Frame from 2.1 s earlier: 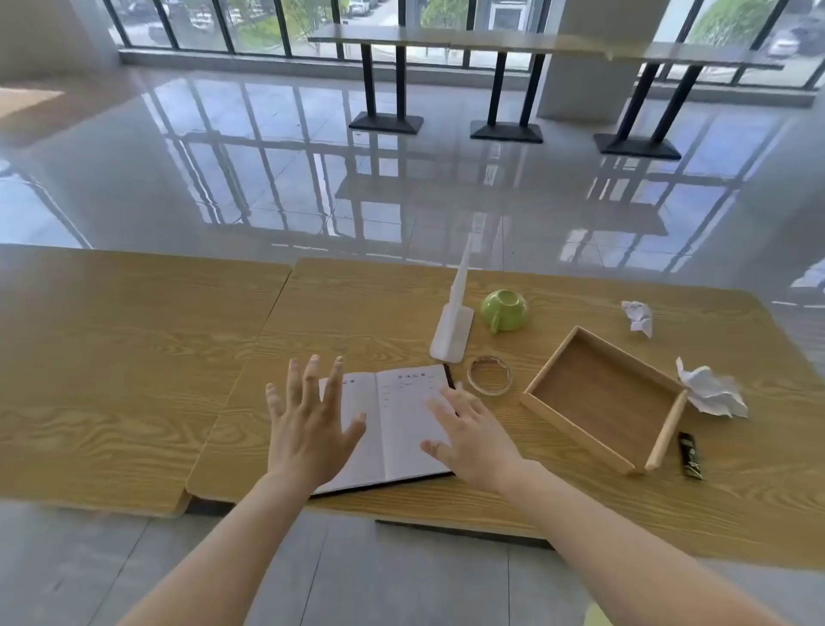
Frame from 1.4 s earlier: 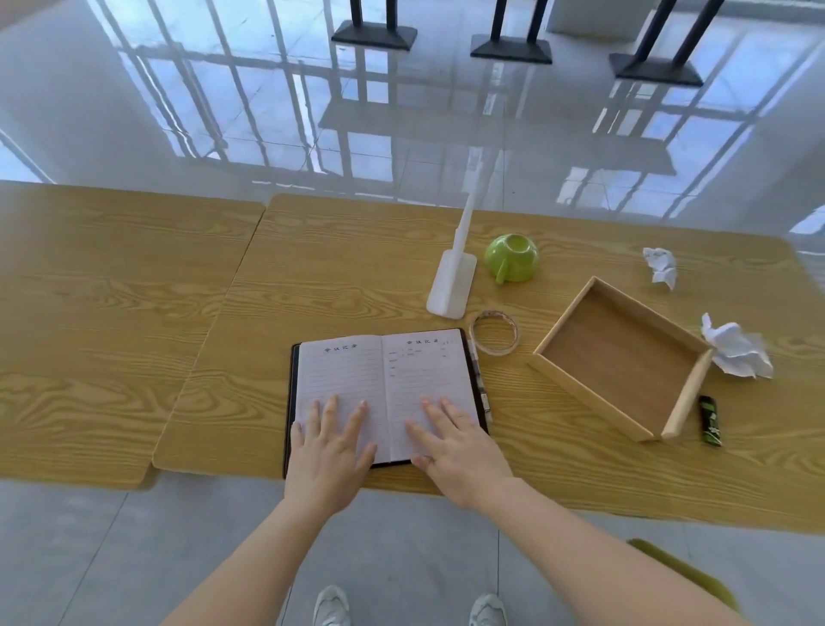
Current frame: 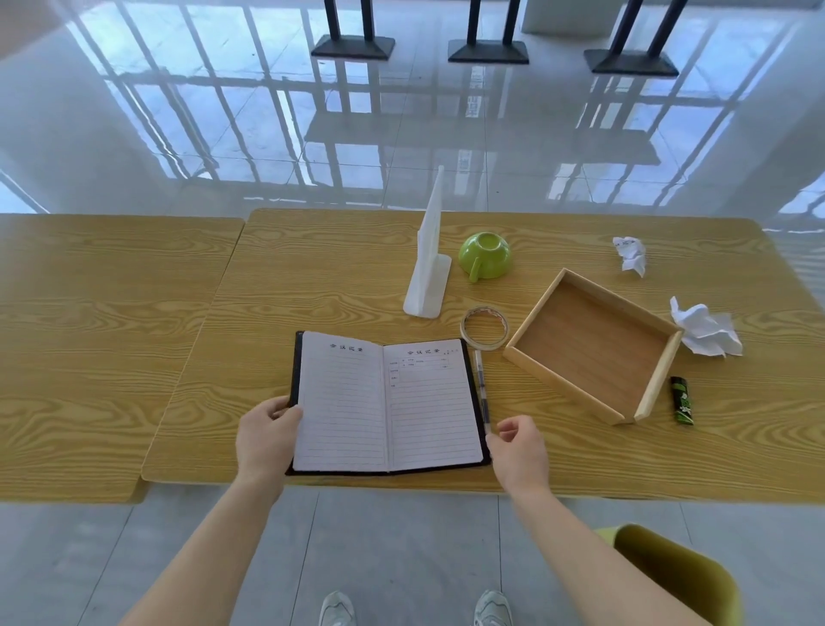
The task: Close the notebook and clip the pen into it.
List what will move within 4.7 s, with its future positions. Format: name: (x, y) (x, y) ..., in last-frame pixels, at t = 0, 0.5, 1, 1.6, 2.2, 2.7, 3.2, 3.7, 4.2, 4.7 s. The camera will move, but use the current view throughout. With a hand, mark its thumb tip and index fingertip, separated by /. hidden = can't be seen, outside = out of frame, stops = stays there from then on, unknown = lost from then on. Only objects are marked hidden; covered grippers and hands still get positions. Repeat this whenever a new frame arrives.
black notebook: (387, 405) (450, 401) (462, 398) (456, 392) (447, 389) (445, 392) (465, 391) (416, 389) (403, 381) (436, 383)
pen: (481, 386) (481, 386) (481, 386) (477, 388) (499, 396) (514, 408) (502, 405) (426, 399) (386, 401) hidden
left hand: (301, 408)/(304, 399) (433, 401)/(431, 377) (483, 415)/(470, 405) (462, 468)/(449, 420) (485, 414)/(439, 382) (468, 410)/(441, 370) (431, 393)/(433, 383) (358, 385)/(350, 344) (356, 388)/(351, 346) (424, 387)/(410, 349)
right hand: (492, 434)/(498, 428) (492, 438)/(482, 430) (505, 433)/(496, 426) (488, 383)/(494, 377) (510, 408)/(511, 403) (527, 416)/(523, 408) (515, 409)/(511, 401) (429, 399)/(431, 392) (396, 397)/(383, 393) (473, 389)/(465, 383)

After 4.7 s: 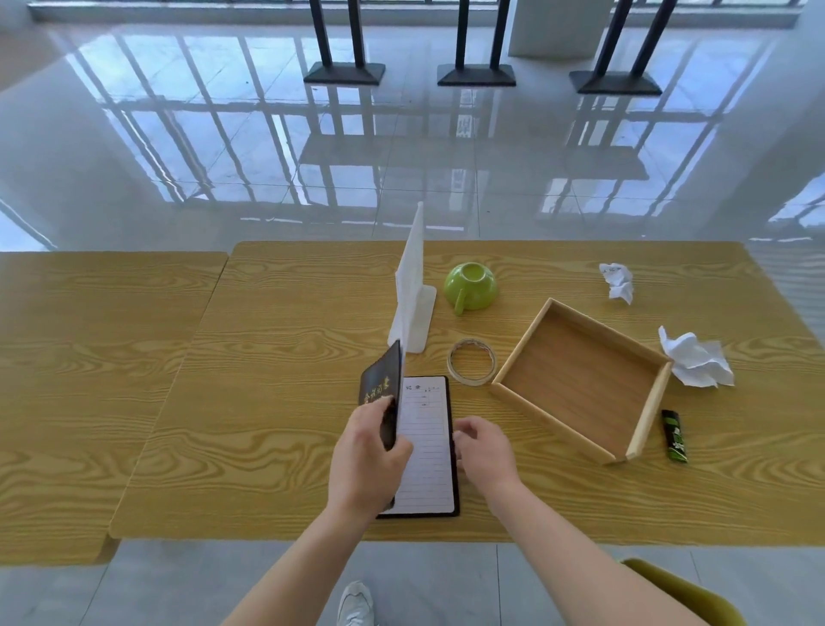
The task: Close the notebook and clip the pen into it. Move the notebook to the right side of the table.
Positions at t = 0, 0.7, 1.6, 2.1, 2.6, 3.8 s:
black notebook: (410, 441) (409, 442) (421, 436) (479, 433) (575, 434) (809, 435)
left hand: (404, 435)/(389, 394) (402, 460)/(390, 426) (406, 451)/(380, 417) (466, 446)/(442, 403) (567, 440)/(545, 395) (819, 443)/(783, 388)
right hand: (458, 431)/(450, 424) (437, 437)/(451, 424) (453, 435)/(456, 428) (516, 435)/(521, 428) (624, 442)/(631, 429) outside

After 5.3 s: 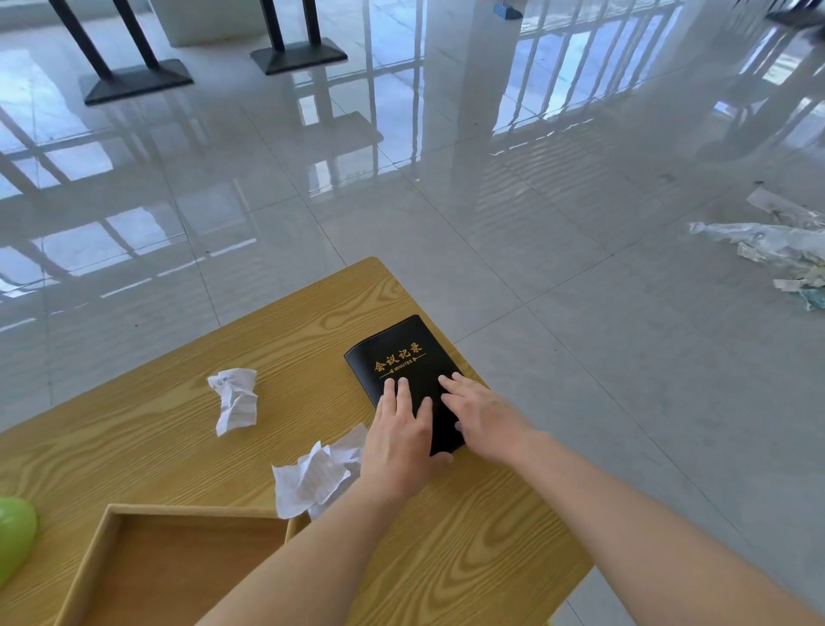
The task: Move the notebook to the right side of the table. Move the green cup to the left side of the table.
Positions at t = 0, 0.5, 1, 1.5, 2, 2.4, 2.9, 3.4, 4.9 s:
black notebook: (412, 385) (404, 369) (406, 368) (416, 367) stops
green cup: (13, 538) (13, 538) (13, 538) (13, 538) (13, 538) (13, 538) (5, 540) outside outside
left hand: (451, 450)/(424, 391) (443, 431)/(416, 375) (398, 427)/(376, 377) (212, 573)/(171, 509) outside outside outside outside outside
right hand: (456, 413)/(441, 388) (450, 395)/(432, 373) (446, 399)/(430, 371) (323, 522)/(312, 505) outside/(63, 615) outside outside outside outside

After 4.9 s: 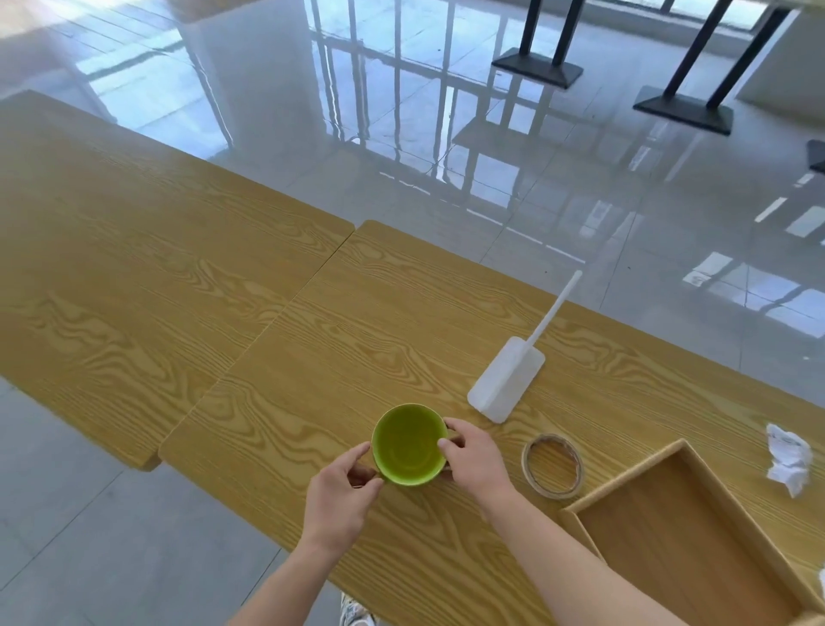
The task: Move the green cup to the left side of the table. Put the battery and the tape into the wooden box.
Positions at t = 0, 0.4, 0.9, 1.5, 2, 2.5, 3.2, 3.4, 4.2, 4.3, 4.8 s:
green cup: (411, 444) (346, 409) (276, 379) (267, 374) (252, 369) stops
white plastic stand (tissue holder): (518, 361) (518, 361) (518, 361) (518, 361) (518, 361) (518, 361) (526, 349) (523, 348) (513, 380) (514, 381) (512, 390)
small black and green pack (battery): hidden hidden hidden hidden hidden hidden hidden outside (520, 437) (525, 438) (426, 315)
shallow wooden box: (690, 549) (690, 549) (690, 549) (690, 549) (690, 549) (690, 549) (690, 549) (690, 549) (690, 549) (690, 549) (687, 566)
left hand: (384, 480)/(372, 440) (317, 445)/(306, 408) (246, 413)/(231, 384) (229, 402)/(219, 376) (217, 392)/(204, 366) (347, 395)/(350, 362) (536, 369)/(531, 341) (523, 362)/(526, 344) (499, 397)/(517, 373) (501, 399)/(515, 371) (502, 417)/(522, 382)
right hand: (442, 438)/(433, 418) (374, 398)/(367, 382) (299, 362)/(294, 352) (289, 361)/(288, 349) (290, 356)/(295, 344) (409, 410)/(411, 397) outside outside (548, 458)/(552, 452) (555, 462)/(559, 454) (564, 500)/(599, 502)

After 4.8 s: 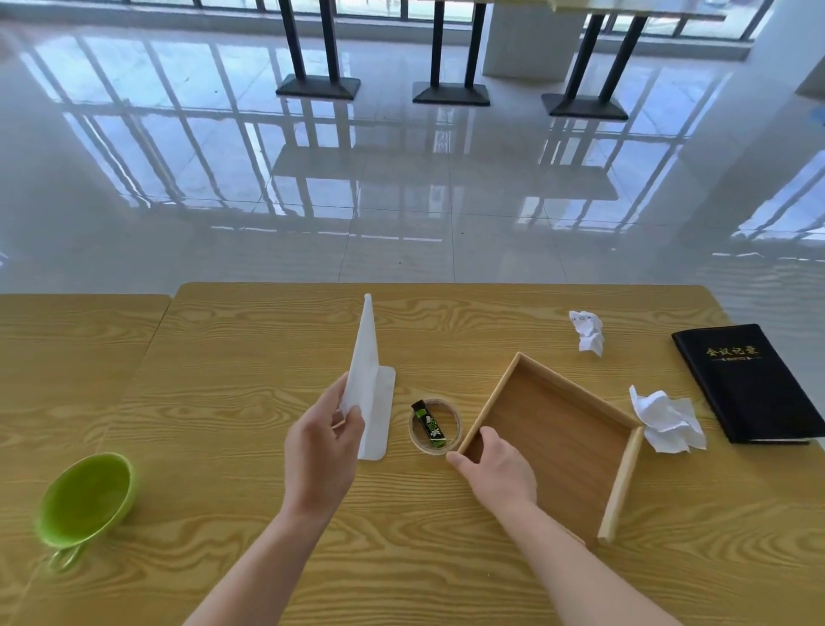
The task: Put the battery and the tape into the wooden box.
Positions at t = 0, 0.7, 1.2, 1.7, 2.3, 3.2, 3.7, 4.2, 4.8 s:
white plastic stand (tissue holder): (369, 382) (335, 381) (264, 344) (205, 315) (179, 303) (168, 297) (152, 291) stops
small black and green pack (battery): (429, 423) (429, 423) (429, 423) (429, 423) (429, 423) (429, 423) (429, 423) (429, 423) (259, 337)
thin roll of tape: (434, 425) (434, 425) (434, 425) (434, 425) (434, 425) (434, 425) (434, 425) (434, 425) (271, 355)
shallow wooden box: (552, 445) (486, 433) (421, 393) (364, 363) (343, 348) stops
left hand: (353, 410)/(357, 372) (314, 407)/(318, 372) (238, 363)/(244, 329) (173, 328)/(183, 300) (154, 314)/(154, 287) (107, 294)/(125, 288) (95, 286)/(105, 279) (126, 339)/(109, 323) (263, 345)/(228, 316)
right hand: (450, 449)/(480, 434) (394, 474)/(412, 468) (331, 434)/(347, 428) (276, 401)/(290, 393) (251, 388)/(270, 377) (151, 234)/(162, 229) (127, 225)/(142, 221) (212, 271)/(222, 271) (247, 336)/(259, 325)

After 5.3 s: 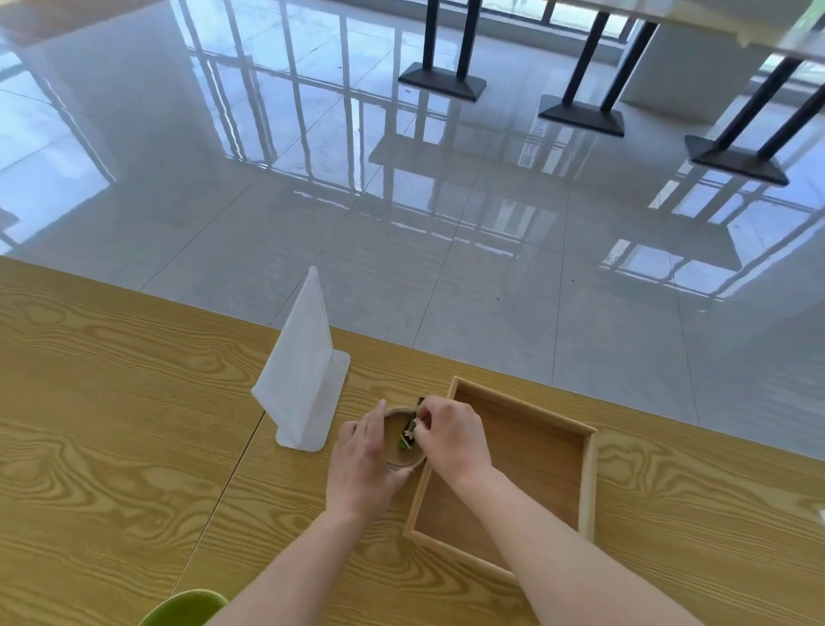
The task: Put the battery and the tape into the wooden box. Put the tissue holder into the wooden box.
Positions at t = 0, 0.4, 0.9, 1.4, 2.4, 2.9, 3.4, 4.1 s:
small black and green pack (battery): (411, 428) (401, 439) (471, 446) (458, 444) (444, 418) (439, 408) (383, 386) (383, 386)
thin roll of tape: (402, 436) (395, 443) (401, 432) (440, 436) (468, 446) (468, 429) (418, 393) (418, 393)
shallow wooden box: (505, 479) (505, 479) (505, 479) (505, 479) (505, 479) (505, 479) (505, 479) (462, 461)
left hand: (417, 466)/(379, 399) (416, 466)/(369, 404) (423, 468)/(370, 397) (467, 478)/(422, 395) (459, 446)/(455, 427) (460, 442)/(459, 414) (435, 484)/(423, 432) (386, 484)/(377, 450)
right hand: (423, 420)/(421, 420) (398, 412)/(411, 405) (474, 424)/(482, 409) (489, 418)/(483, 419) (489, 475)/(513, 428) (494, 455)/(515, 409) (559, 499)/(572, 467) (540, 493)/(544, 479)

